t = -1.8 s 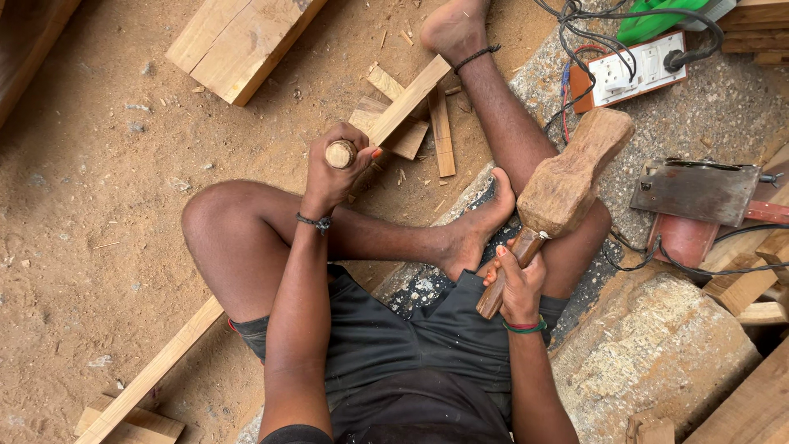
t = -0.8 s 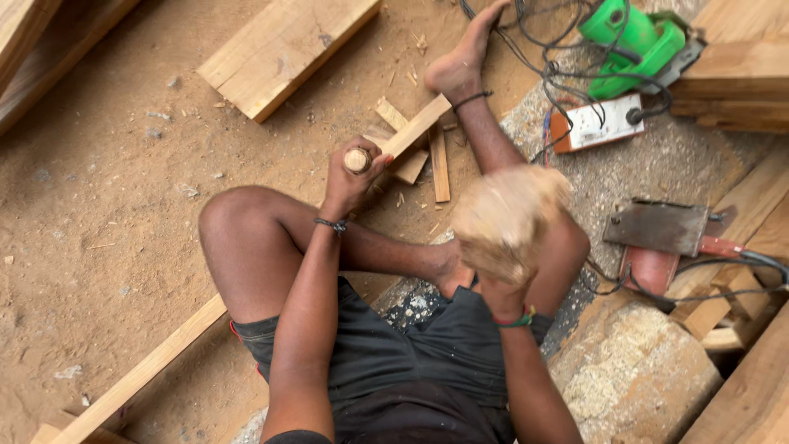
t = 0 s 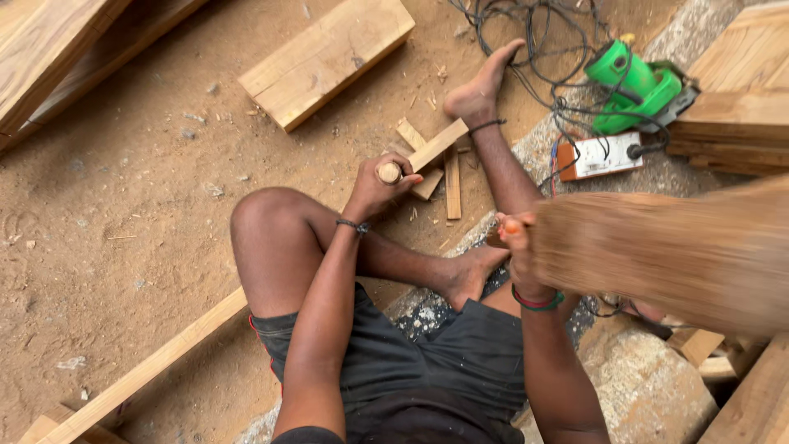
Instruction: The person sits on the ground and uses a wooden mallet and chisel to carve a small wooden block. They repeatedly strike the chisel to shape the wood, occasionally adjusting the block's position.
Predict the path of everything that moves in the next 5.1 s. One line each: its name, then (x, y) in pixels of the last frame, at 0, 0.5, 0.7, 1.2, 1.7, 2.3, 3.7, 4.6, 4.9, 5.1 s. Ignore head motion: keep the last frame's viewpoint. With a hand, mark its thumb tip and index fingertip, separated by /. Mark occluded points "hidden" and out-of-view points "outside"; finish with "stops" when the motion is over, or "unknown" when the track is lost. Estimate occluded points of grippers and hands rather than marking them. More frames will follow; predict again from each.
wooden mallet: (641, 253) (621, 139) (449, 179) (613, 170) (451, 178) (707, 131) (565, 105) (479, 223) (465, 236) (467, 236)
wooden-handled chisel: (390, 174) (393, 173) (389, 195) (389, 173) (391, 173) (393, 174) (394, 172) (372, 164) (359, 153) (355, 173)
left hand: (419, 176)/(406, 174) (419, 174)/(406, 171) (412, 177)/(403, 160) (418, 174)/(404, 174) (418, 176)/(406, 174) (422, 176)/(408, 176) (418, 172)/(408, 171) (399, 158)/(385, 159) (419, 175)/(406, 136) (399, 189)/(390, 179)
right hand: (517, 225)/(527, 212) (507, 192)/(521, 173) (488, 206)/(499, 179) (644, 177)/(658, 174) (501, 189)/(508, 178) (778, 142)/(743, 149) (514, 185)/(530, 168) (466, 262)/(471, 259) (456, 278)/(462, 276) (458, 279)/(464, 277)

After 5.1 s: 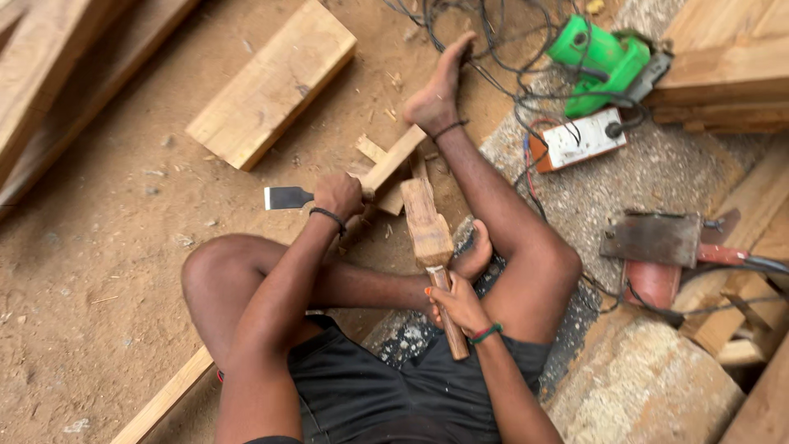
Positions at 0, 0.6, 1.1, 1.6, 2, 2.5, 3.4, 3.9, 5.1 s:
wooden mallet: (432, 244) (442, 241) (454, 261) (454, 260) (459, 250) (462, 258) (470, 266) (471, 265) (448, 244)
wooden-handled chisel: (311, 196) (320, 188) (302, 122) (372, 119) (390, 174) (407, 195) (398, 192) (401, 192) (381, 154)
long narrow wooden beam: (201, 363) (206, 353) (212, 350) stops
left hand: (359, 205)/(349, 196) (369, 186)/(361, 179) (310, 91)/(310, 92) (380, 122)/(383, 109) (412, 176)/(397, 165) (449, 190)/(431, 182) (433, 179)/(418, 173) (434, 184)/(421, 171) (400, 157)/(392, 158)
right hand: (428, 290)/(435, 286) (434, 284)/(437, 280) (443, 307)/(449, 304) (444, 305)/(451, 303) (448, 290)/(453, 288) (447, 286)/(451, 284) (455, 291)/(461, 293) (454, 292)/(460, 294) (442, 281)/(448, 285)

